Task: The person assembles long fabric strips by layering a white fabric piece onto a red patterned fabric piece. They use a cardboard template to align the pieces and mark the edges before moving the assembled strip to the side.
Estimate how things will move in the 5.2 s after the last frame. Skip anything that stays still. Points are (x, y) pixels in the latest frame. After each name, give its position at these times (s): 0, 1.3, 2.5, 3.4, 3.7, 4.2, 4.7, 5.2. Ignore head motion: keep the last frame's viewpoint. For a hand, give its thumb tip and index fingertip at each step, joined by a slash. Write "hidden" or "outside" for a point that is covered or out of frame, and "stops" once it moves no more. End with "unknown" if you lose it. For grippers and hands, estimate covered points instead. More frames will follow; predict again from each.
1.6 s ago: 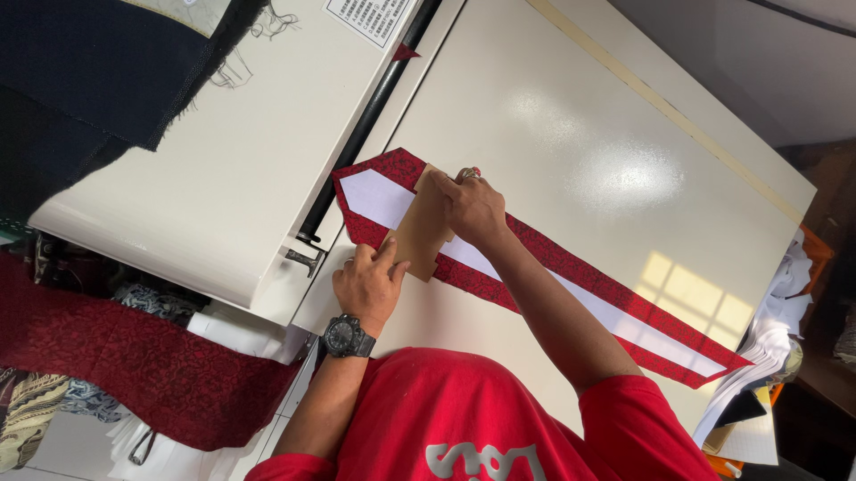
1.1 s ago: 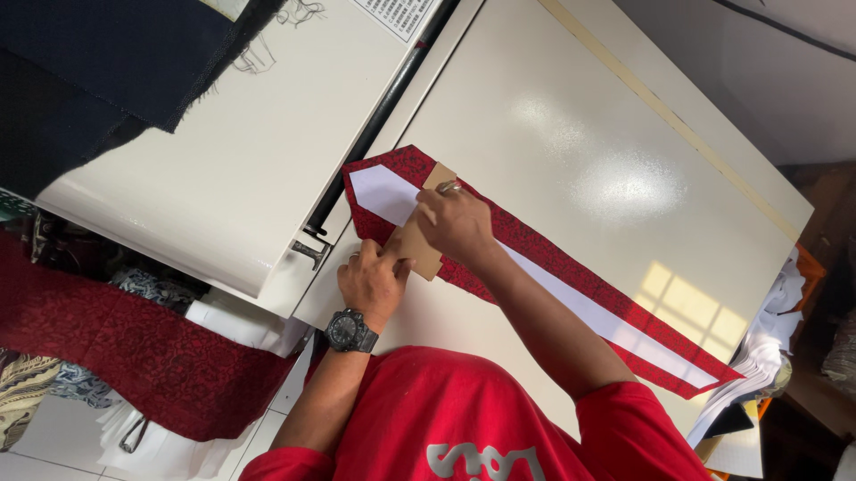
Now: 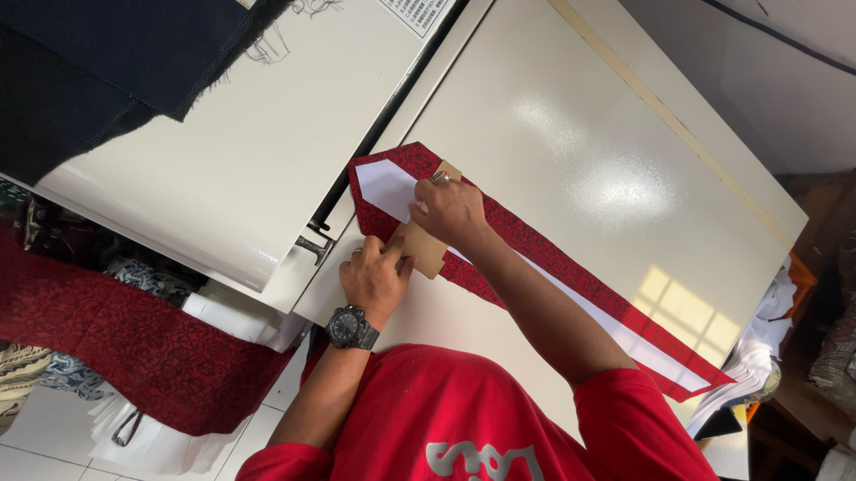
white fabric strip: (546, 279) (548, 278) (568, 291) (568, 291) (568, 291) (543, 270) stops
left hand: (412, 263)/(400, 237) (414, 262)/(402, 237) (413, 263)/(400, 237) (422, 277)/(401, 237) stops
right hand: (414, 206)/(424, 198) (419, 205)/(429, 198) (455, 180)/(445, 165) (457, 178)/(450, 161) (443, 177)/(448, 172) (414, 202)/(424, 192) stops

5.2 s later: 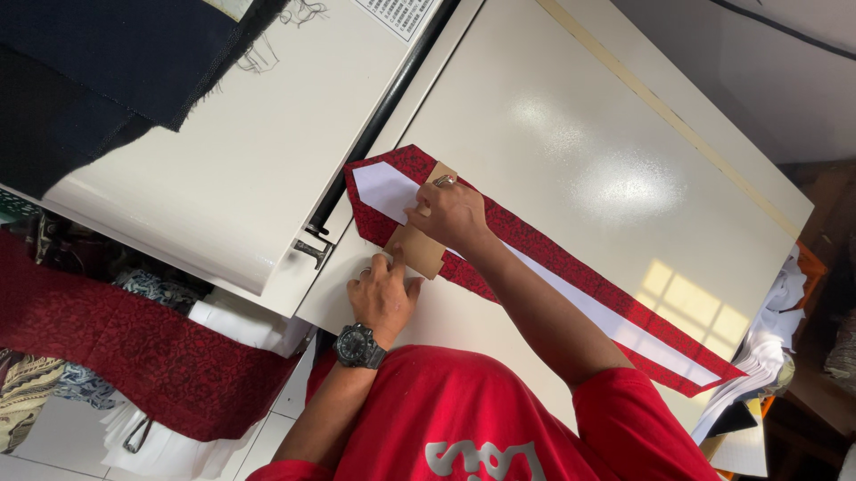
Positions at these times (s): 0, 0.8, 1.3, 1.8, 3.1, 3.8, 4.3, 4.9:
brown cardboard template: (421, 237) (429, 227) (432, 228) (465, 231) (658, 301) (671, 304) (666, 298) (666, 297)
white fabric strip: (542, 273) (528, 247) stops
left hand: (419, 284)/(398, 245) (416, 283)/(396, 244) (420, 284)/(399, 244) (435, 272)/(411, 230) (662, 339)/(665, 318) (662, 339)/(682, 305) (653, 330)/(673, 298) (651, 327)/(671, 294)
right hand: (412, 209)/(425, 203) (452, 182)/(441, 170) (441, 193)/(458, 160) (486, 192)/(485, 192) (666, 339)/(657, 331) stops

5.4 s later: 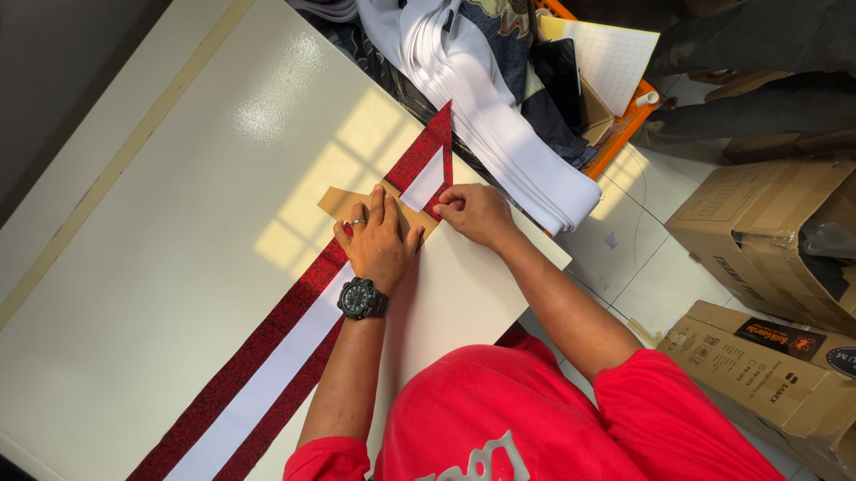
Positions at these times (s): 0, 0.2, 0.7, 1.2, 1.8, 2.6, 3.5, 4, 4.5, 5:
white fabric strip: (250, 395) (250, 395) (250, 395) (235, 384) (232, 381) (233, 378) (235, 376) stops
right hand: (437, 208)/(444, 207) (432, 216)/(443, 213) (432, 202)/(429, 198) (423, 200)/(415, 193) (428, 200)/(420, 196) (427, 206)/(425, 204) (440, 203)/(435, 200) (444, 206)/(436, 204) (432, 210)/(433, 208) (428, 221)/(423, 203)

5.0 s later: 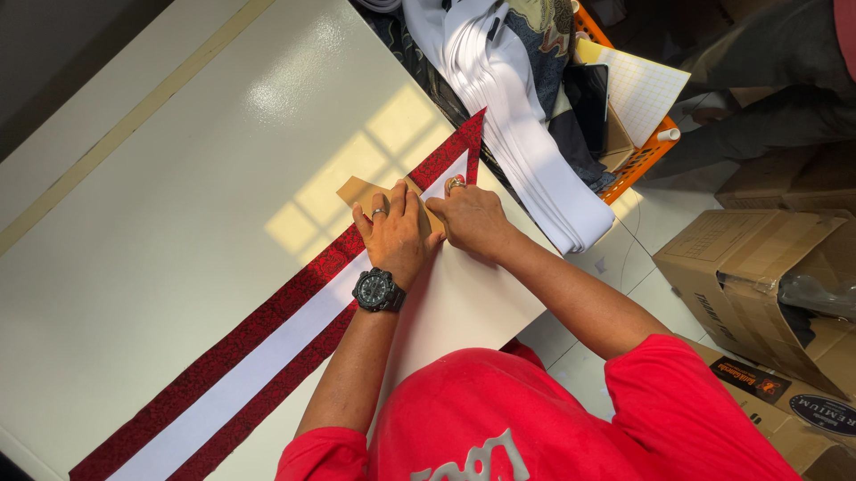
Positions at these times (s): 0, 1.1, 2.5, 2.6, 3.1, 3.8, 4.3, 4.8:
left hand: (441, 240)/(412, 194) (446, 240)/(415, 194) (447, 241)/(415, 194) (447, 241)/(415, 195) (449, 239)/(416, 193) (450, 241)/(417, 195) (450, 241)/(417, 192) (382, 268)/(340, 235)
right hand: (441, 230)/(436, 211) (452, 208)/(434, 196) (445, 214)/(437, 199) (447, 214)/(439, 199) (458, 207)/(458, 200) (456, 206)/(450, 201) (455, 209)/(455, 206) (435, 229)/(458, 226)

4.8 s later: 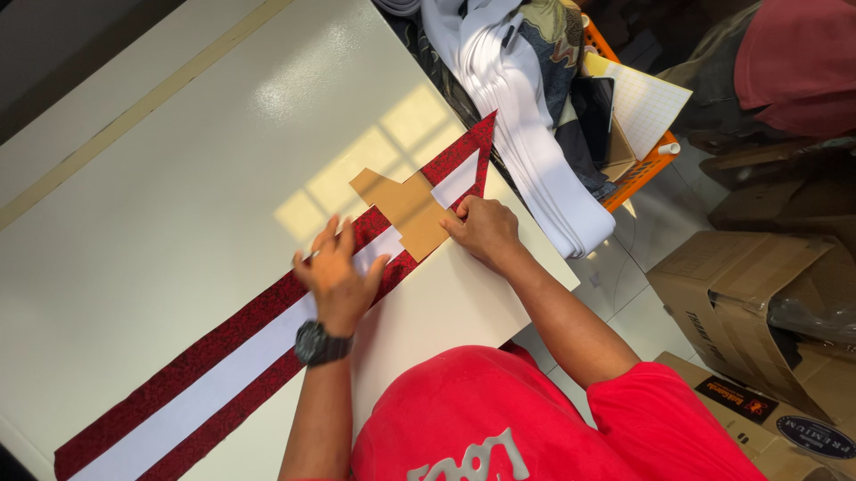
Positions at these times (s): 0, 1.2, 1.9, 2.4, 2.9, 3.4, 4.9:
brown cardboard template: (407, 210) (502, 213) (521, 206) (535, 284) stops
red patterned fabric strip: (227, 333) (283, 289) (290, 281) (320, 275) (292, 293) (297, 268) (250, 375)
white fabric strip: (243, 357) (296, 314) (305, 305) (340, 296) (319, 310) (320, 284) (265, 396)
left hand: (387, 260)/(348, 223) (282, 360)/(236, 363) (276, 352)/(232, 358) (296, 358)/(254, 366) (297, 362)/(251, 375) (268, 349)/(226, 364) outside
right hand: (441, 226)/(463, 225) (529, 235)/(534, 232) (545, 233)/(548, 228) (522, 232)/(523, 209) (482, 198)/(481, 171) (467, 185)/(467, 158) (361, 345)/(352, 324)

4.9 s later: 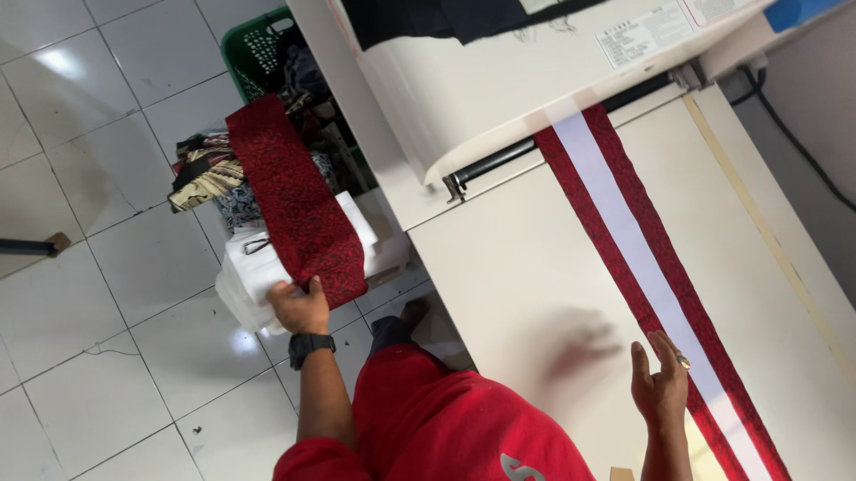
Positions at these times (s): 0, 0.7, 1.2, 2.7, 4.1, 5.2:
red patterned fabric strip: (294, 200) (140, 211) (298, 351) outside outside (834, 478)
left hand: (319, 276)/(288, 280) (340, 288)/(344, 286) outside (508, 288)/(505, 275) (534, 243)/(526, 209) (543, 272)/(531, 219)
right hand: (637, 345)/(651, 335) (477, 306)/(481, 290) (439, 293)/(441, 265) outside outside outside

